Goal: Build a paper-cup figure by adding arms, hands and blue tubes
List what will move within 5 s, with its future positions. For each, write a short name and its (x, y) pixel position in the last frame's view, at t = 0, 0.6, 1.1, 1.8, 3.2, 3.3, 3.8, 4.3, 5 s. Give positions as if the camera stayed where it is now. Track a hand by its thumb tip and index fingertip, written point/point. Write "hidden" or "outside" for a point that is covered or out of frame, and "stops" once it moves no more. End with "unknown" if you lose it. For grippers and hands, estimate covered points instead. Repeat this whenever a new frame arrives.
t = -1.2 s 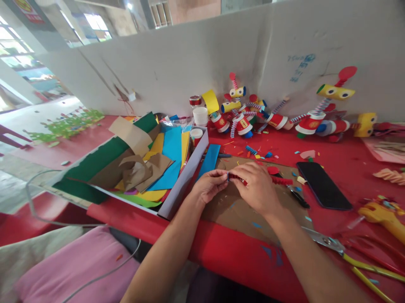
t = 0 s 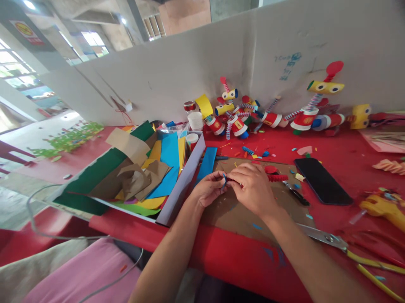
yellow hot glue gun: (384, 210) (384, 210) (384, 210) (384, 210) (384, 210) (384, 210) (384, 210) (384, 206) (366, 202)
left hand: (229, 182)/(224, 176) (229, 181)/(225, 177) (230, 182)/(225, 177) (226, 177)/(223, 173) (195, 170)/(197, 167) (193, 177)/(197, 174) (253, 211)/(246, 201) (256, 200)/(256, 200) (283, 179)/(282, 177)
right hand: (230, 179)/(226, 180) (230, 180)/(226, 181) (230, 180)/(224, 179) (231, 176)/(226, 173) (326, 213)/(325, 217) (350, 225)/(346, 225) outside (396, 219)/(398, 205) unknown

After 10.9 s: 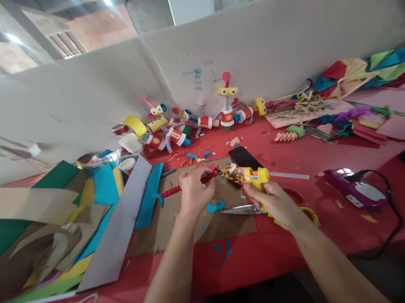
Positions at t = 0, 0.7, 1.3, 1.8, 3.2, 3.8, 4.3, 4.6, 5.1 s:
yellow hot glue gun: (250, 176) (290, 171) stops
blue paper hand cutout: hidden (211, 210) (219, 206) (220, 175) (217, 177) (219, 175) (220, 172) stops
right hand: (245, 182)/(257, 197) (248, 191)/(244, 185) (227, 198)/(222, 197) (228, 175)/(223, 175) (225, 177)/(217, 175) (226, 176)/(220, 176) (222, 174)/(219, 174) stops

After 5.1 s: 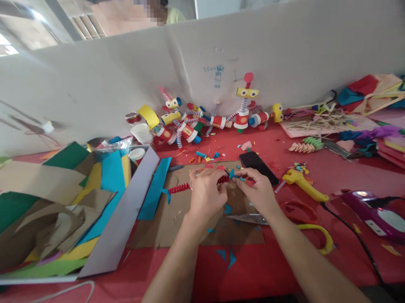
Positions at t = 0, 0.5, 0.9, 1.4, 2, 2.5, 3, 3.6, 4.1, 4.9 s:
red paper-cup figure with red spring arms: (192, 184) (193, 186) (190, 185) (191, 185) (202, 189) (202, 189) (202, 189) (203, 183) stops
blue paper hand cutout: (233, 174) (231, 176) (231, 174) (240, 182) (240, 182) (240, 182) (240, 182) (238, 185) (234, 185) hidden
left hand: (221, 184)/(229, 178) (222, 184)/(228, 180) (221, 183)/(227, 178) (223, 183)/(228, 175) (189, 171)/(195, 172) (197, 240)/(211, 237) (200, 212)/(192, 204) (211, 189)/(221, 179) (213, 187)/(220, 182) (212, 186)/(219, 178)
right hand: (234, 178)/(233, 177) (233, 180)/(233, 179) (235, 180)/(232, 178) (254, 173)/(247, 173) (274, 172)/(272, 168) (280, 177)/(278, 181) (284, 164)/(280, 170) (237, 188)/(224, 172) (229, 186)/(226, 184) (223, 185)/(224, 183)

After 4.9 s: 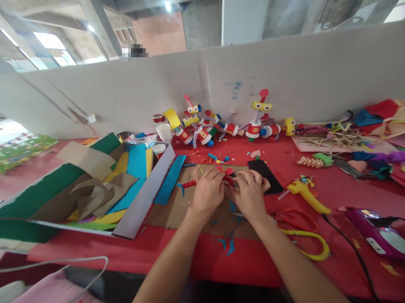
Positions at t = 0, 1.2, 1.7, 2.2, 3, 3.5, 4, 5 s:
red paper-cup figure with red spring arms: (212, 180) (210, 184) (194, 166) (188, 167) (211, 178) stops
short striped paper spring: (219, 172) (219, 172) (219, 172) (217, 172) (234, 155) stops
left hand: (221, 182)/(228, 176) (219, 192)/(207, 184) (204, 172)/(194, 167) (197, 169)/(187, 165) (218, 187)/(207, 182) (219, 190)/(208, 183) (217, 191)/(206, 185) (209, 191)/(205, 188)
right hand: (231, 183)/(231, 182) (268, 173)/(262, 175) (256, 175)/(251, 176) (218, 176)/(217, 169) (243, 155)/(233, 150) (258, 131)/(252, 135) (212, 160)/(214, 157) (255, 185)/(247, 189)

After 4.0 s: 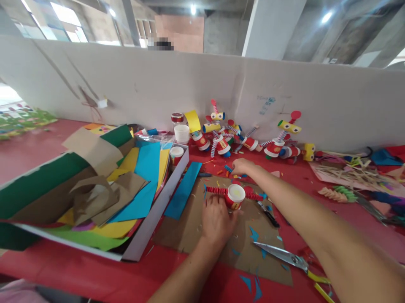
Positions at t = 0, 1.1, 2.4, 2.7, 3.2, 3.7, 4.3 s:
red paper-cup figure with red spring arms: (235, 197) (244, 203) stops
blue accordion paper tube: hidden (378, 208) (237, 186) (236, 186) (238, 192) (239, 186) (238, 186)
left hand: (239, 212)/(226, 202) (234, 213)/(226, 207) (235, 191)/(238, 186) (235, 193)/(238, 183) (235, 194)/(243, 182) (236, 191)/(240, 184) (235, 191)/(239, 181)
right hand: (230, 172)/(231, 169) (330, 232)/(305, 229) (267, 201)/(262, 198) (263, 202)/(259, 200) (261, 202)/(257, 199) (262, 202)/(257, 200) (259, 204)/(254, 201)

